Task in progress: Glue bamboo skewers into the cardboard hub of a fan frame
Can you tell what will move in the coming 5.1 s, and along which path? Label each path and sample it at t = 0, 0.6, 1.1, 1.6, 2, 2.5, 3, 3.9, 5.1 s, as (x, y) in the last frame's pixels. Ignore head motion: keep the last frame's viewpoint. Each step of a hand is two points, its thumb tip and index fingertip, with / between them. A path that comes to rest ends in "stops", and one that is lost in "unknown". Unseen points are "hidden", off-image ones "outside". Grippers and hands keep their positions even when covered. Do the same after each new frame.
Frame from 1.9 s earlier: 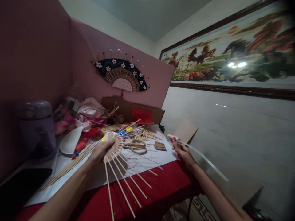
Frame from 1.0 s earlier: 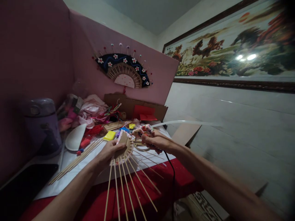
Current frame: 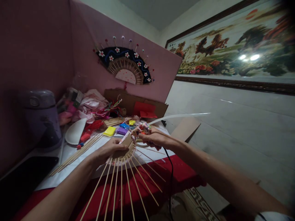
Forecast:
right hand: (138, 134)/(145, 142) (138, 137)/(146, 143) (138, 136)/(146, 143) (140, 137)/(148, 145) (139, 138)/(148, 145) (141, 138)/(149, 145) (142, 139)/(151, 147) (142, 136)/(150, 145) (143, 137)/(151, 144)

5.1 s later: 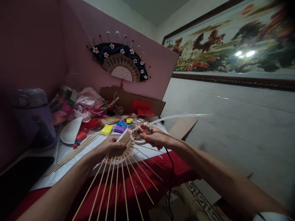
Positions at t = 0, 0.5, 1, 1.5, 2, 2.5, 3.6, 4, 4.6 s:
floral hot glue gun: (144, 128) (145, 130) (145, 130) (145, 130) (145, 130) (145, 128) (143, 127) (151, 121) (163, 138)
right hand: (139, 134)/(147, 141) (140, 136)/(150, 144) (141, 137)/(150, 144) (141, 137)/(149, 143) (142, 139)/(152, 143) (141, 136)/(150, 142) (140, 133)/(148, 140) (147, 126)/(151, 134) (168, 141)/(167, 141)

